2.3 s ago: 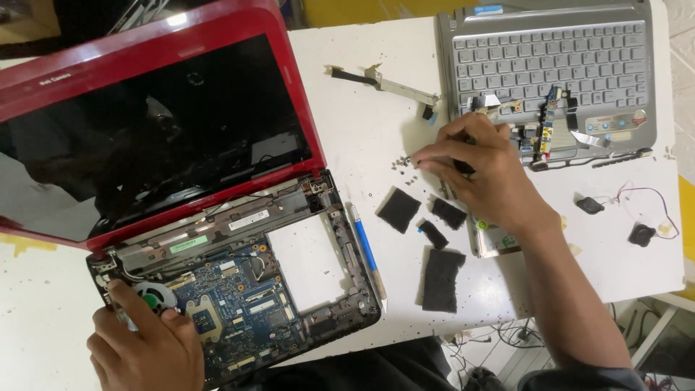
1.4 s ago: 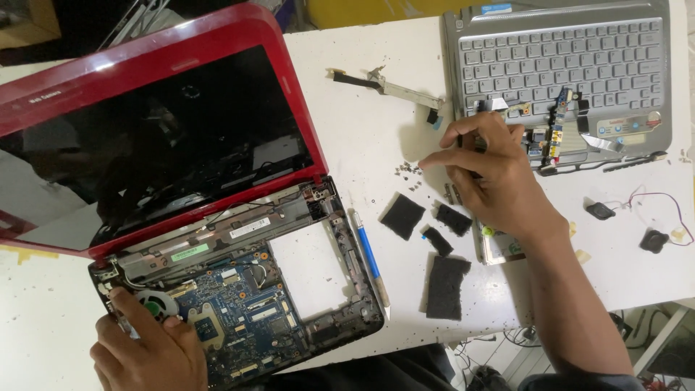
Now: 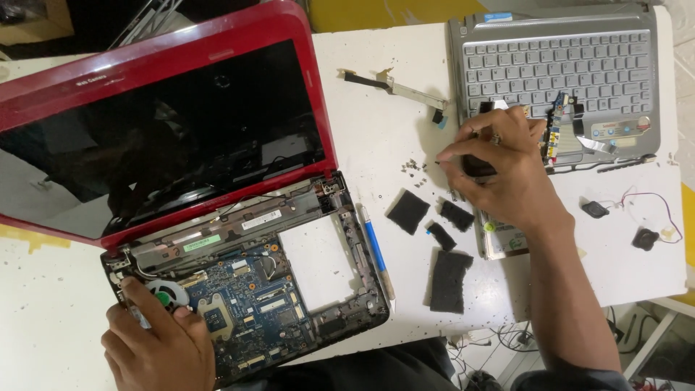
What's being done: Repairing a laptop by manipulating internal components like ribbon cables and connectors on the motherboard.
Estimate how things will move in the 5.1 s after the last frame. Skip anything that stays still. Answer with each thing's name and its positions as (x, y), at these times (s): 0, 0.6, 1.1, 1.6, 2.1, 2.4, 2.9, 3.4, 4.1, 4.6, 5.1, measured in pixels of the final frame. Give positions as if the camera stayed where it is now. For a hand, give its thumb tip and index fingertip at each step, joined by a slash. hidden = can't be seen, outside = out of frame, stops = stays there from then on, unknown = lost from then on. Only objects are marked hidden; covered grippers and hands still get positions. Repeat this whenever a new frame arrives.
tiny dark screw: (438, 162) (448, 176) hidden hidden hidden hidden hidden hidden hidden hidden hidden
left hand: (174, 311)/(129, 283) (228, 297)/(155, 277) (243, 315)/(145, 296) (216, 318)/(117, 318) (137, 335)/(75, 327) (139, 321)/(71, 318) (199, 307)/(71, 317) (180, 309)/(78, 324) (190, 309)/(73, 324) (198, 306)/(79, 309) (195, 308)/(76, 304)
right hand: (441, 167)/(443, 157) (453, 180)/(457, 172) (155, 299)/(169, 299) (99, 313)/(123, 303) (80, 295)/(112, 286) (95, 277)/(103, 268) (65, 316)/(84, 311) (66, 297)/(79, 313) (62, 285)/(82, 298) (58, 328)/(36, 334) (124, 285)/(82, 294)

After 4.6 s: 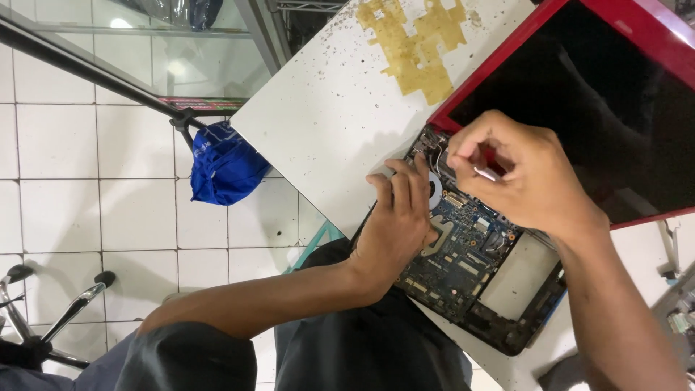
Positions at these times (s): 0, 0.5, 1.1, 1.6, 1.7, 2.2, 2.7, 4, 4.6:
left hand: (435, 225)/(417, 154) (435, 224)/(420, 150) (438, 217)/(420, 149) (436, 206)/(424, 151) (433, 203)/(425, 149) (434, 196)/(424, 147) (435, 203)/(424, 149) stops
right hand: (453, 165)/(463, 160) (460, 173)/(438, 151) (452, 168)/(436, 150) (449, 166)/(437, 149) (451, 169)/(435, 151) (452, 168)/(439, 146) stops

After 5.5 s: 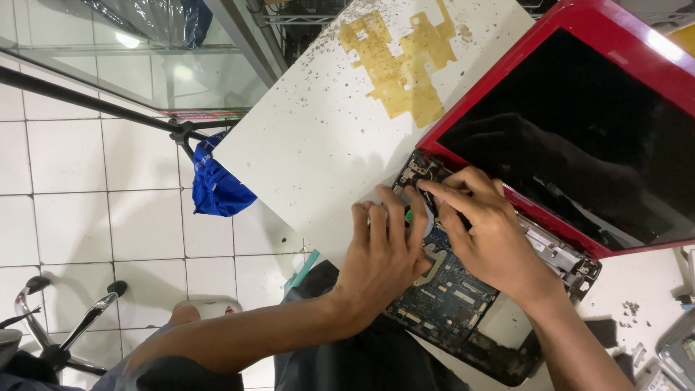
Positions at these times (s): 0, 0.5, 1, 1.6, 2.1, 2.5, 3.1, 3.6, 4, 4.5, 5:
right hand: (442, 210)/(422, 180) (441, 211)/(421, 180) (442, 199)/(429, 185) (434, 212)/(412, 190) (435, 209)/(414, 187) (436, 212)/(414, 178) (436, 209)/(407, 180) (437, 218)/(412, 186) (441, 217)/(413, 186) (435, 219)/(420, 198) (444, 221)/(419, 190)

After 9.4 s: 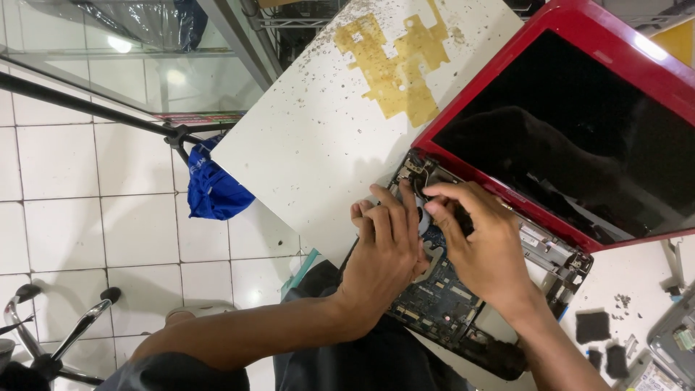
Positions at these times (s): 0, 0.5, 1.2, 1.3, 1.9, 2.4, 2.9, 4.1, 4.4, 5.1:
tiny dark screw: hidden (406, 171) (396, 172) (399, 173) (391, 179) (388, 182) (390, 184) (387, 186) (388, 184) hidden
left hand: (420, 236)/(404, 182) (416, 233)/(400, 182) (371, 217)/(401, 183) (393, 220)/(400, 184) (413, 231)/(396, 185) (402, 225)/(395, 185) (415, 236)/(392, 187) (360, 221)/(393, 189) (400, 229)/(393, 189) (370, 223)/(395, 189)
right hand: (430, 212)/(428, 189) (419, 175)/(408, 167) (402, 180)/(405, 171) (407, 178)/(399, 164) (403, 177)/(396, 173) (392, 190)/(404, 144) (404, 196)/(397, 139) (399, 187)/(378, 152) (400, 182)/(380, 149) (408, 171)/(387, 161)

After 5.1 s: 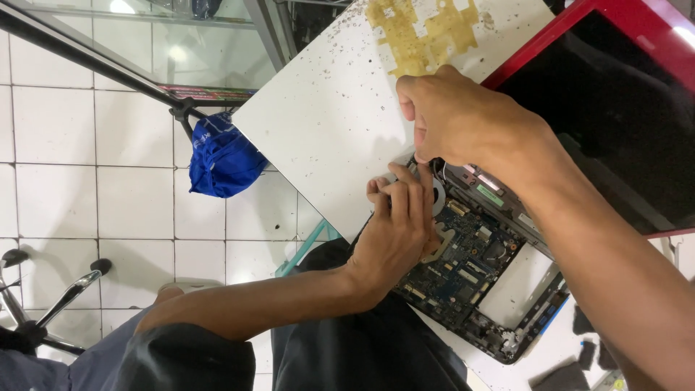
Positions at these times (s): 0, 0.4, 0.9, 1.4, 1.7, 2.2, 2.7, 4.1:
blue-handled screwdriver: (555, 314) (555, 314) (555, 314) (555, 314) (555, 314) (555, 314) (555, 314) (489, 149)
left hand: (392, 194)/(420, 162) (397, 196)/(422, 164) (432, 211)/(419, 166) (432, 214)/(405, 175) (433, 217)/(416, 169) (432, 219)/(420, 164) (439, 219)/(437, 170) (428, 221)/(418, 166)
right hand: (437, 144)/(417, 132) (430, 146)/(426, 141) (463, 168)/(430, 159) (460, 171)/(431, 161) (464, 181)/(431, 169) outside (624, 340)/(619, 336) (468, 156)/(467, 143)

